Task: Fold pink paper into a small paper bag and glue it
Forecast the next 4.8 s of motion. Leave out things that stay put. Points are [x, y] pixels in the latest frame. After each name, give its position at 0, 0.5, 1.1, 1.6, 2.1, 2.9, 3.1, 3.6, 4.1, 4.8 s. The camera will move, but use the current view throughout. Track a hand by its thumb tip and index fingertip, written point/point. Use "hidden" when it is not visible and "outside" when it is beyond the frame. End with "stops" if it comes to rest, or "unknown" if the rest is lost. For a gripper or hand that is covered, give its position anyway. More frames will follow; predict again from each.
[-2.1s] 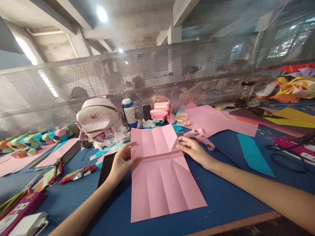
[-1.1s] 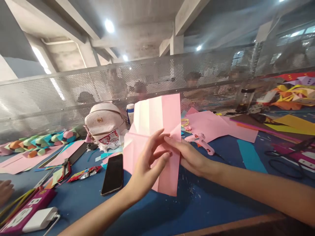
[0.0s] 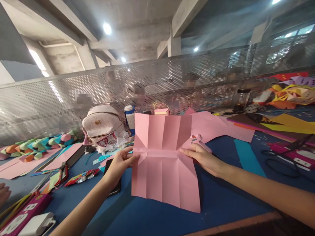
creased pink paper sheet: [163, 159] [162, 165] [162, 170] [159, 163] [154, 158] [157, 165] [157, 165] [157, 170] [159, 173] [162, 187]
left hand: [141, 155]/[142, 148] [138, 145]/[135, 148] [143, 152]/[143, 151] [139, 153]/[134, 140] [135, 142]/[134, 150] [140, 152]/[137, 154] [139, 151]/[136, 151] [141, 156]/[140, 158] [142, 156]/[139, 159] [149, 170]/[147, 166]
right hand: [179, 149]/[189, 154] [179, 156]/[181, 154] [171, 151]/[180, 153] [170, 148]/[174, 149] [176, 149]/[176, 153] [171, 148]/[180, 151] [170, 149]/[178, 152] [166, 151]/[170, 152] [167, 154]/[171, 154] [162, 171]/[156, 169]

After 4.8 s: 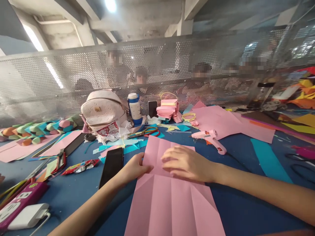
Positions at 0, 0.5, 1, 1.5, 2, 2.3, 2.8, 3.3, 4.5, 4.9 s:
creased pink paper sheet: [171, 187] [164, 178] [166, 175] [166, 176] [167, 175] [169, 173] [170, 181] [163, 180] [159, 180] [162, 182]
left hand: [155, 166]/[153, 161] [141, 157]/[137, 167] [144, 157]/[140, 166] [148, 160]/[141, 168] [150, 157]/[143, 165] [150, 157]/[142, 164] [150, 161]/[144, 166] [150, 163]/[147, 161] [148, 163]/[143, 168] [148, 164]/[138, 171]
right hand: [171, 169]/[164, 167] [165, 171]/[155, 169] [165, 171]/[153, 170] [164, 169]/[152, 168] [162, 169]/[152, 167] [164, 153]/[158, 140] [162, 143]/[160, 138] [159, 138]/[156, 132] [154, 141]/[162, 140] [151, 144]/[157, 141]

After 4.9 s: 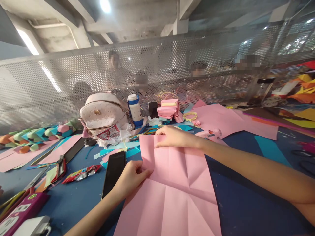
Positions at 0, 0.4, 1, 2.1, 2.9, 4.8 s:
creased pink paper sheet: [168, 187] [168, 186] [165, 181] [172, 192] [168, 183] [167, 186]
left hand: [153, 169]/[142, 176] [148, 162]/[143, 171] [150, 164]/[149, 161] [172, 187]/[179, 185] [174, 194]/[175, 184] unknown
right hand: [155, 147]/[160, 144] [158, 145]/[161, 143] [156, 142]/[163, 139] [185, 165]/[185, 164] [179, 169]/[182, 169] [184, 170]/[193, 165]

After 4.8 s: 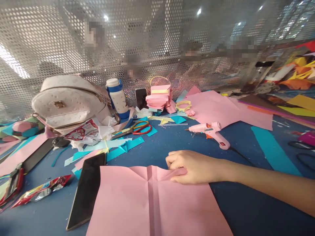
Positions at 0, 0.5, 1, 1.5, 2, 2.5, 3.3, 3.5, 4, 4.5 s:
creased pink paper sheet: [156, 202] [155, 204] [154, 208] [147, 217] [149, 219] [150, 219] [151, 225] [156, 226] [160, 218] [163, 215]
right hand: [177, 176]/[188, 172] [177, 176]/[188, 172] [176, 176]/[186, 175] [176, 185]/[166, 190] [206, 198]/[182, 184] [232, 216]/[207, 188] [173, 172]/[171, 176] [171, 166]/[168, 169] [166, 155]/[185, 149] [164, 153]/[179, 150]

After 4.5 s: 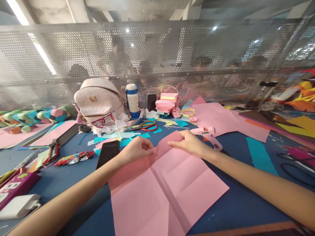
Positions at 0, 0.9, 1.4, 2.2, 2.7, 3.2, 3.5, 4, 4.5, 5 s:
creased pink paper sheet: [161, 184] [160, 181] [157, 180] [156, 180] [160, 182] [165, 182] [167, 184] [170, 179] [176, 177] [177, 176]
left hand: [154, 152]/[153, 156] [148, 156]/[146, 152] [152, 152]/[147, 152] [153, 161]/[153, 158] [157, 156]/[153, 154] [160, 155]/[154, 155] [162, 153]/[152, 159] [158, 150]/[157, 154] [160, 151]/[162, 144] [159, 151]/[161, 141]
right hand: [167, 142]/[179, 143] [162, 141]/[178, 138] [164, 141]/[177, 138] [163, 139]/[159, 137] [158, 139]/[159, 140] [163, 138]/[164, 140] [161, 139]/[160, 142] [167, 151]/[158, 149] [159, 147]/[160, 149] [162, 144]/[161, 146]

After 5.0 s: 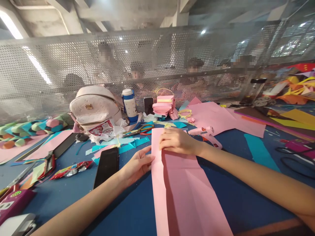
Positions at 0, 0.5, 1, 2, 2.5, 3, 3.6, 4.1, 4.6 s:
creased pink paper sheet: [180, 180] [182, 180] [188, 180] [182, 178] [179, 180] [175, 177] [175, 179] [175, 181] [179, 178]
left hand: [159, 155]/[161, 145] [161, 157]/[161, 142] [162, 157]/[167, 149] [156, 150]/[159, 147] [160, 159]/[160, 155] [158, 157]/[158, 153] [159, 151]/[155, 160] [161, 158]/[158, 162] [161, 161]/[162, 158]
right hand: [162, 148]/[160, 150] [159, 152]/[159, 153] [156, 154]/[161, 150] [157, 149]/[154, 139] [157, 155]/[157, 157] [164, 169]/[159, 166] [164, 170]/[156, 167] [160, 141]/[164, 140] [166, 154]/[164, 156]

